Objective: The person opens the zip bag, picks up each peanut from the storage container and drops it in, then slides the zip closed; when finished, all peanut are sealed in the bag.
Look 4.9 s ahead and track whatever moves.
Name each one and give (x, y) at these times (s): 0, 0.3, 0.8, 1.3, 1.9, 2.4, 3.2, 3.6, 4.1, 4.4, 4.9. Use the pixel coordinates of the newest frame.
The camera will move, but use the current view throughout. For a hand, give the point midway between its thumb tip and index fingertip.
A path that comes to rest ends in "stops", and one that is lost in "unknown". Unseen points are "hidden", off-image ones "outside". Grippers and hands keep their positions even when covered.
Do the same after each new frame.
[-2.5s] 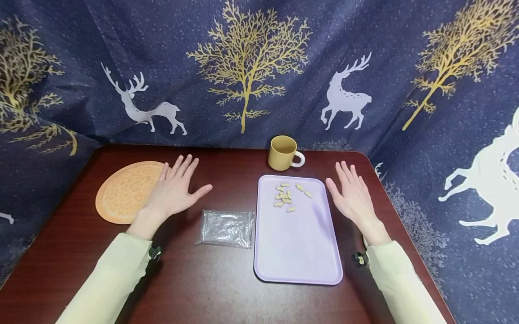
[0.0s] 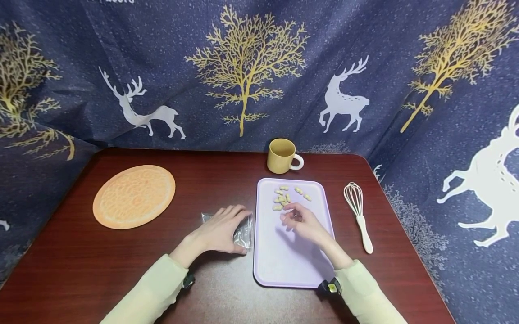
clear plastic zip bag: (233, 231) (235, 231) (240, 228) (247, 223) (249, 223) (249, 222) (248, 222) (249, 222) (246, 222) stops
left hand: (249, 233) (251, 230) (256, 225) (263, 221) (264, 220) (265, 220) (257, 210) (258, 211) (259, 215) stops
right hand: (283, 215) (279, 216) (273, 218) (265, 219) (263, 222) (264, 222) (266, 219) (265, 219) (262, 222) (259, 226) (256, 226)

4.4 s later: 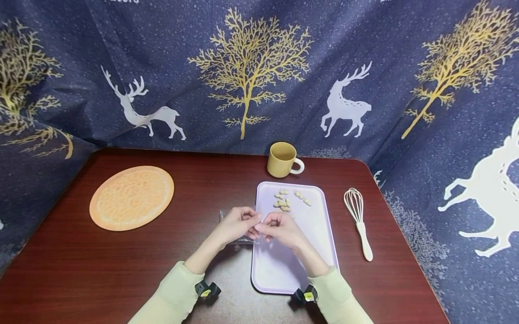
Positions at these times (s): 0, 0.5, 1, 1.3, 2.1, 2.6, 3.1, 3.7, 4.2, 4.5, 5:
left hand: (261, 221) (258, 222) (256, 221) (256, 221) (256, 227) (256, 226) (255, 225) (253, 225) (250, 225) (248, 224) (245, 223)

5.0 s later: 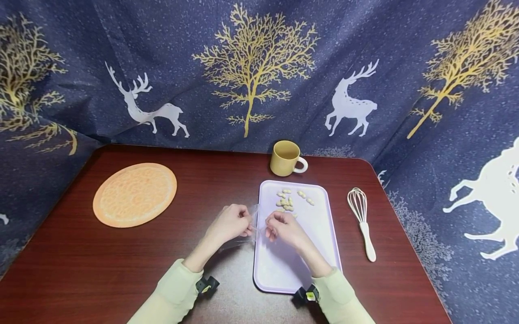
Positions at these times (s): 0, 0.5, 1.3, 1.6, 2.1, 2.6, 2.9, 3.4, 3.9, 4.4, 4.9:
left hand: (248, 222) (245, 221) (241, 220) (243, 222) (248, 214) (259, 223) stops
right hand: (267, 227) (267, 226) (269, 227) (269, 226) (268, 227) (267, 227) (265, 228) (265, 229) (265, 229) (266, 228) (279, 217)

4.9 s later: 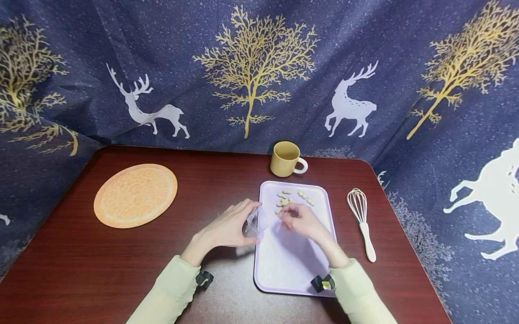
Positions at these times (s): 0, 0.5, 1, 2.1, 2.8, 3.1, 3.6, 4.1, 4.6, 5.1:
peanut in shell: (311, 202) (311, 202) (309, 201) (286, 203) (261, 223) (254, 221) stops
right hand: (279, 217) (312, 200) (311, 203) (286, 208) (265, 221) (264, 221) (283, 206) (305, 196) (304, 197) (300, 199)

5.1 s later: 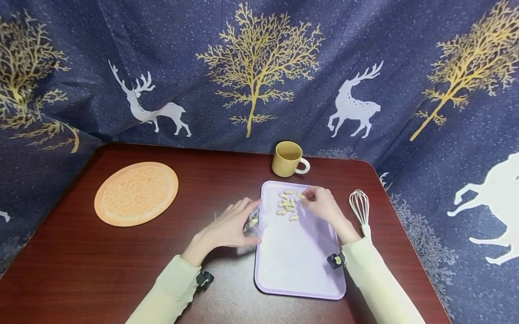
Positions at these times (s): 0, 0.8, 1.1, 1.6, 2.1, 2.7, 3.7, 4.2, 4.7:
peanut in shell: (302, 197) (267, 218) (261, 222) (259, 224) (259, 224) (260, 224) (259, 224) (259, 224) hidden
peanut in shell: (288, 192) (288, 192) (288, 192) (288, 192) (288, 192) (288, 192) (290, 192) (269, 215) (257, 224)
right hand: (302, 199) (266, 224) (261, 226) (262, 224) (277, 208) (293, 192) (293, 196) (274, 218) (261, 228)

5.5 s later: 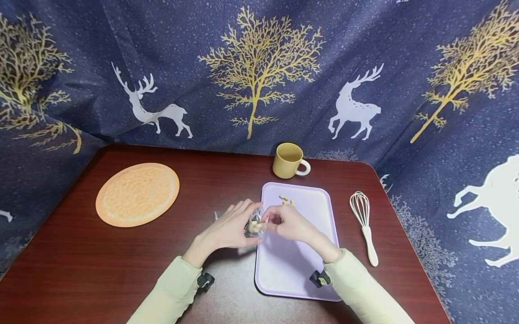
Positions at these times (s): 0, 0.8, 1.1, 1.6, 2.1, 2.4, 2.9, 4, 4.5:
left hand: (260, 224) (261, 223) (262, 224) (261, 224) (261, 224) (260, 225) (255, 226) (250, 224) (248, 223)
right hand: (264, 227) (269, 219) (270, 219) (268, 219) (267, 221) (268, 222) (270, 220) (275, 211) (292, 202)

